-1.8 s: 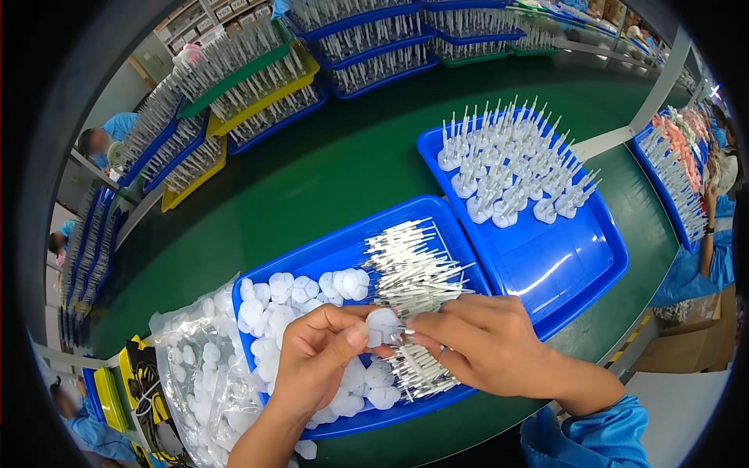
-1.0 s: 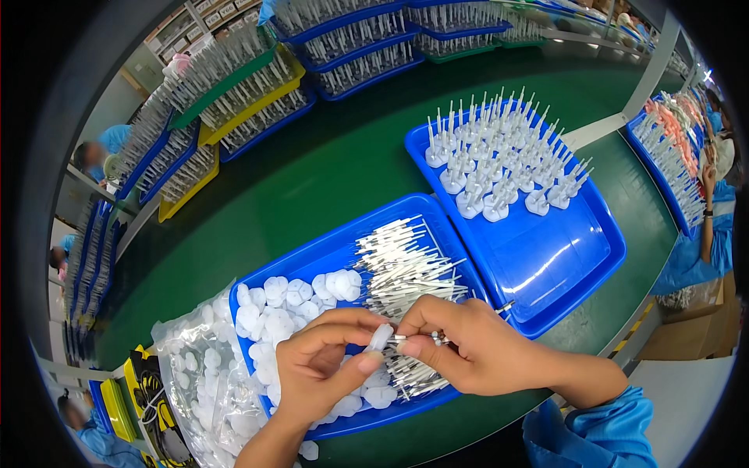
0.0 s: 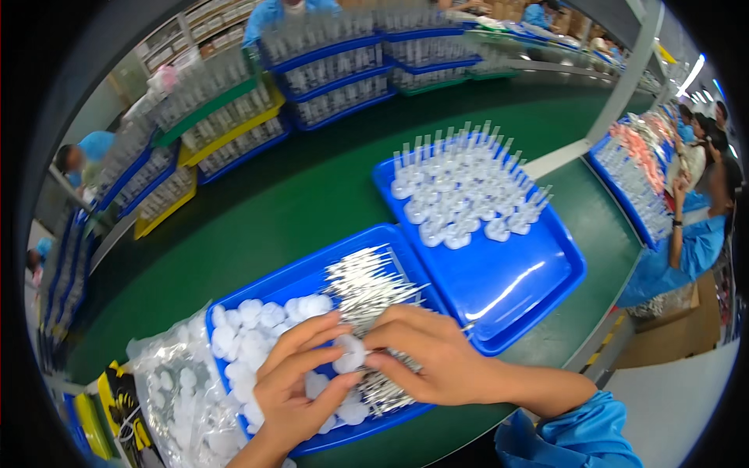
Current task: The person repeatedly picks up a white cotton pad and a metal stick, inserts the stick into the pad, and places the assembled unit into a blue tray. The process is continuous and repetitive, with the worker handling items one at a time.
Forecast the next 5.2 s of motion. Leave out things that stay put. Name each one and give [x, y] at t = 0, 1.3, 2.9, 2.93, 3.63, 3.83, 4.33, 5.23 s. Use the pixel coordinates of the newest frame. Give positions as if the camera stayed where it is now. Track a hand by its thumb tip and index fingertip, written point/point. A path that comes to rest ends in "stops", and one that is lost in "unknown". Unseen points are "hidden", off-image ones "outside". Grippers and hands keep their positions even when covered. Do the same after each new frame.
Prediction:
white round plastic pad: [348, 353] [312, 311] [347, 361] [347, 361] [347, 357] [350, 356] [339, 349] [350, 347]
white metal-tipped stick: hidden hidden [374, 404] [374, 404] [368, 393] [366, 390] [361, 382] [354, 380]
white metal-tipped stick: hidden hidden [373, 357] [374, 358] [382, 358] [384, 359] [375, 368] [379, 376]
left hand: [358, 379]/[341, 351] [290, 329]/[295, 306] [345, 385]/[344, 359] [346, 385]/[346, 359] [358, 380]/[344, 352] [356, 382]/[353, 361] [339, 363]/[330, 332] [326, 357]/[342, 349]
right hand: [370, 364]/[369, 348] [357, 350]/[358, 336] [374, 367]/[380, 355] [375, 367]/[381, 355] [372, 363]/[371, 353] [374, 365]/[373, 354] [375, 362]/[368, 347] [380, 371]/[375, 348]

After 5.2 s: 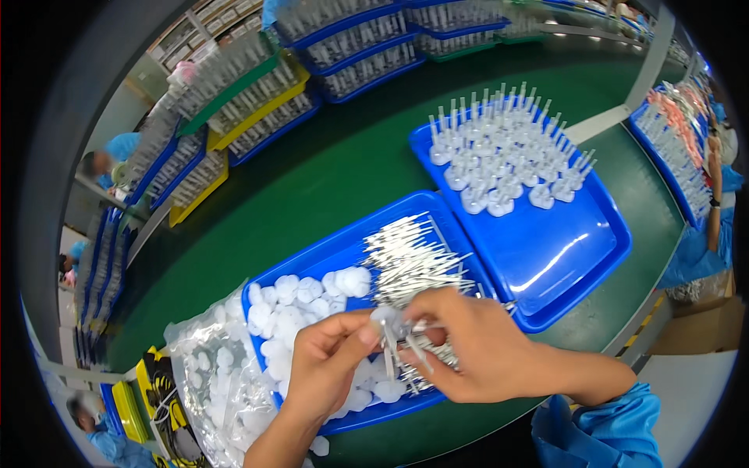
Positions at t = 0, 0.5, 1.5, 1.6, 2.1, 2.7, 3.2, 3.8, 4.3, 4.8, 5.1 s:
white round plastic pad: [389, 321] [523, 213] stops
white round plastic pad: hidden hidden [380, 323] [380, 323] [386, 325] [382, 339] [394, 338] [387, 330] [392, 339] [393, 340] [392, 334]
white metal-tipped stick: [418, 352] [553, 209] hidden hidden hidden hidden hidden hidden hidden hidden hidden
white metal-tipped stick: hidden hidden [406, 322] [404, 327] [406, 324] [402, 338] [405, 336] hidden hidden hidden hidden
left hand: [363, 332]/[380, 323] [351, 375]/[341, 346] [362, 335]/[374, 325] [362, 335]/[368, 324] [384, 349]/[378, 326] [377, 360]/[377, 335] [389, 362]/[388, 336] [394, 354]/[386, 331] [401, 359]/[392, 345] [395, 359]/[393, 340] [389, 352]/[391, 332]
right hand: [418, 347]/[414, 322] [536, 216]/[539, 213] [413, 332]/[415, 320] [415, 332]/[420, 324] [418, 335]/[434, 325] [409, 343]/[414, 335] [416, 341]/[420, 329] [415, 336]/[411, 324] [414, 340]/[410, 331] [415, 342]/[410, 330] [423, 339]/[412, 328]

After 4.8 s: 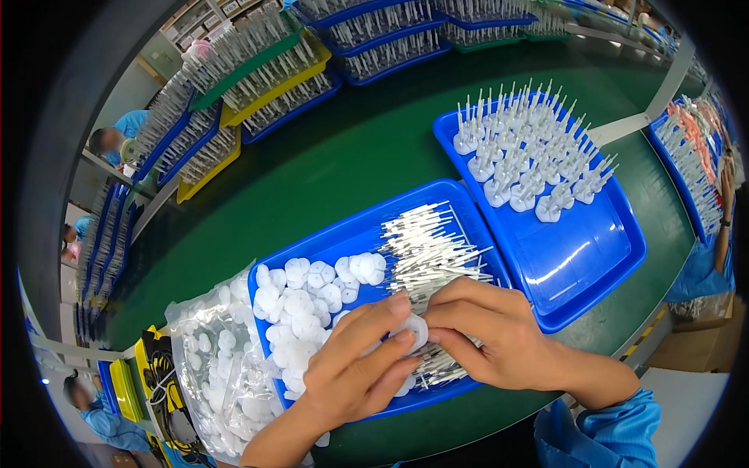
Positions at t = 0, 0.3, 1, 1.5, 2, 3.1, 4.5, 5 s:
white round plastic pad: [411, 332] [410, 326] [410, 327] [410, 332] [410, 332] [414, 335] [361, 291] [380, 305]
white metal-tipped stick: hidden hidden hidden hidden hidden hidden [392, 315] [410, 333]
white metal-tipped stick: hidden hidden hidden hidden hidden hidden [432, 270] [416, 307]
left hand: [411, 352]/[412, 333] [406, 344]/[410, 324] [405, 345]/[408, 322] [418, 357]/[412, 321] [418, 358]/[413, 334] [420, 358]/[430, 326] [331, 285]/[355, 281] [361, 317]/[368, 301]
right hand: [433, 335]/[430, 323] [441, 333]/[432, 320] [445, 336]/[432, 319] [438, 334]/[432, 321] [437, 338]/[434, 324] [435, 339]/[428, 324] [454, 292]/[441, 275] [430, 317]/[425, 304]

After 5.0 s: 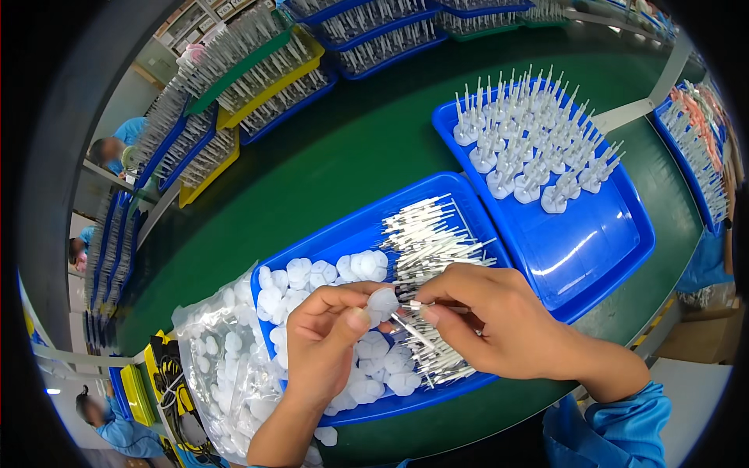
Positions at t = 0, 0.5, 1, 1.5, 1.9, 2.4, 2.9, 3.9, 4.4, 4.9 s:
white round plastic pad: [382, 304] [390, 318] [401, 320] [398, 319] [399, 318] [398, 314] [372, 283] [393, 308] stops
white metal-tipped stick: [413, 332] hidden hidden hidden hidden hidden [376, 330] [395, 350] [381, 345] [395, 354]
white metal-tipped stick: [418, 305] [414, 318] [417, 318] hidden hidden hidden [397, 321] [419, 343] [408, 345] [421, 357]
white metal-tipped stick: hidden hidden hidden hidden hidden hidden hidden [436, 315] [419, 311] [422, 311]
left hand: [362, 317]/[369, 300] [387, 342]/[384, 318] [395, 345]/[396, 319] [407, 344]/[396, 308] [405, 346]/[400, 326] [399, 335]/[385, 297] [356, 294]/[358, 271] [368, 313]/[378, 307] [360, 305]/[377, 306] [367, 316]/[378, 303]
right hand: [433, 315]/[428, 303] [423, 329]/[434, 313] [422, 325]/[436, 316] [426, 326]/[428, 315] [428, 330]/[426, 320] [436, 322]/[430, 307] [465, 329]/[449, 314] [448, 306]/[446, 287] [441, 320]/[434, 304] [438, 323]/[428, 300]

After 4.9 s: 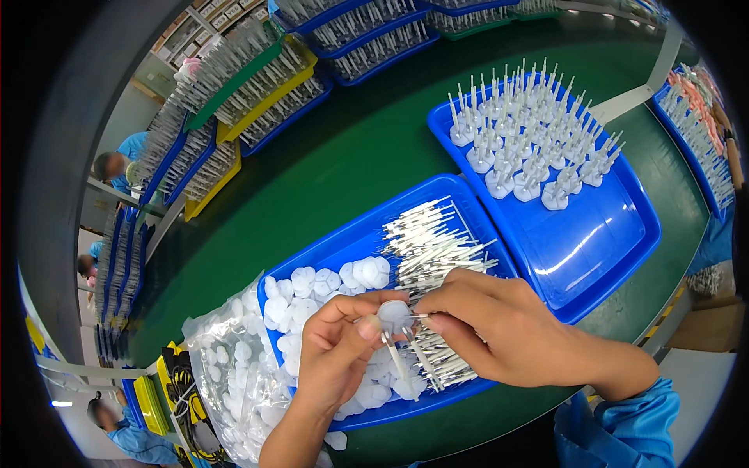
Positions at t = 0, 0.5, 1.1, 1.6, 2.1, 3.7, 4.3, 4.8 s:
white round plastic pad: [394, 316] [396, 320] [396, 333] [404, 330] [400, 331] [406, 337] [480, 244] [516, 213]
white metal-tipped stick: [397, 359] [406, 371] [418, 385] [428, 367] hidden hidden [519, 250] hidden
white metal-tipped stick: [423, 362] [420, 347] hidden hidden hidden hidden [516, 214] hidden
white metal-tipped stick: [421, 317] [422, 323] [418, 333] [419, 326] hidden hidden hidden hidden
left hand: [368, 323]/[378, 309] [401, 347]/[390, 323] [390, 354]/[391, 331] [404, 359]/[399, 330] [411, 351]/[396, 316] [411, 351]/[410, 325] [359, 313]/[346, 269] [348, 300]/[336, 271]
right hand: [437, 328]/[426, 305] [429, 335]/[444, 323] [426, 338]/[438, 329] [425, 337]/[439, 326] [430, 333]/[428, 320] [431, 341]/[424, 327] [509, 260]/[509, 250] [543, 225]/[550, 214]

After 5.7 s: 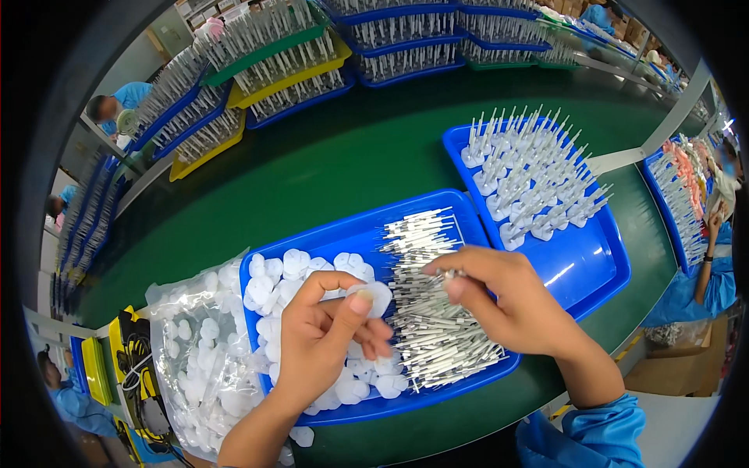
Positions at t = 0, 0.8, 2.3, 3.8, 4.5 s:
white round plastic pad: [371, 300] [388, 309] [400, 331] [377, 316] [387, 317]
white metal-tipped stick: [448, 274] [413, 314] [416, 330] [411, 341] [418, 340]
white metal-tipped stick: hidden hidden hidden [439, 319] [423, 322]
left hand: [364, 302]/[360, 289] [366, 311]/[379, 299] [393, 358]/[400, 330] [374, 329]/[369, 293] [381, 340]/[381, 315]
right hand: [448, 286]/[436, 269] [422, 322]/[423, 311] [425, 337]/[438, 328] [435, 333]/[427, 314] [433, 331]/[434, 318]

